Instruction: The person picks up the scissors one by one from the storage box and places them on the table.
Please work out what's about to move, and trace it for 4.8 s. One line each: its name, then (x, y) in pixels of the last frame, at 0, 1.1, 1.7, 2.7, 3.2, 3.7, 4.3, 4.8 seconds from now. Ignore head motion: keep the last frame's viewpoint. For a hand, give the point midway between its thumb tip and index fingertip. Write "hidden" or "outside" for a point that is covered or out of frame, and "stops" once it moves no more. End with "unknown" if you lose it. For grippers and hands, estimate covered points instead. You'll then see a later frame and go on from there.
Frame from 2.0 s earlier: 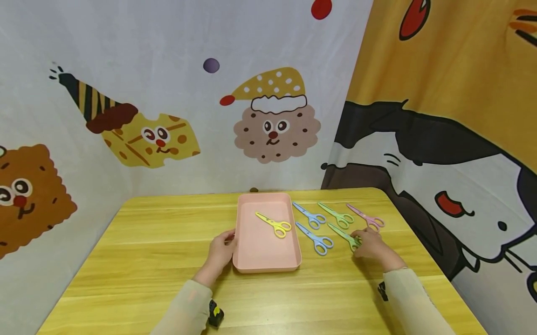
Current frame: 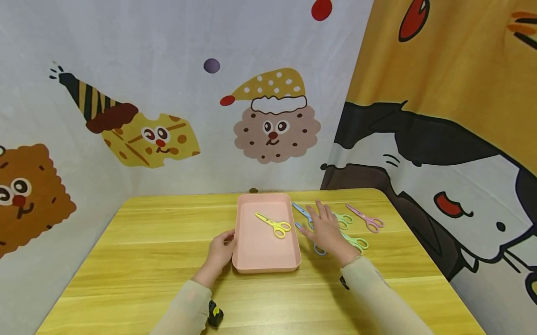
right hand: (305, 217) (280, 214) (269, 219) (266, 225) (272, 227) (270, 234) stops

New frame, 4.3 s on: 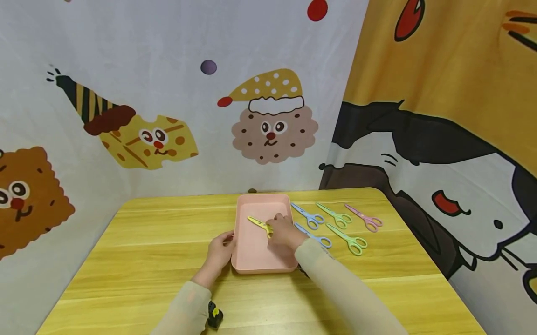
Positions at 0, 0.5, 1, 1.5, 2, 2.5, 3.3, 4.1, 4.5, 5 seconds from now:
yellow scissors: (266, 227) (265, 228) (264, 228) (265, 227) (267, 224) (271, 219) (279, 214) (304, 209) (318, 213) (333, 215)
right hand: (268, 234) (267, 236) (267, 236) (267, 234) (270, 231) (275, 226) (283, 220) (309, 217) (323, 221) (339, 224)

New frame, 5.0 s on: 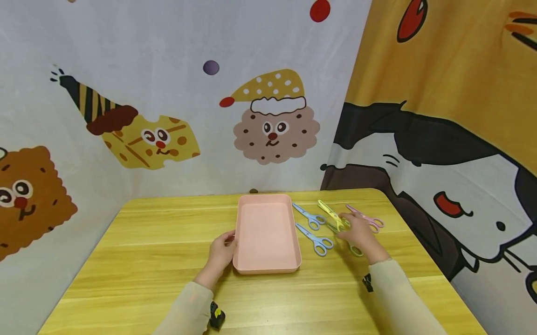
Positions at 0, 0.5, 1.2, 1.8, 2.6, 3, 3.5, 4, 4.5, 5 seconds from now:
yellow scissors: (335, 216) (347, 219) (366, 226) (375, 234) (377, 241) stops
right hand: (340, 225) (354, 229) (373, 234) (384, 243) (387, 250) (388, 250) (387, 249) (386, 248) (356, 228) (315, 229)

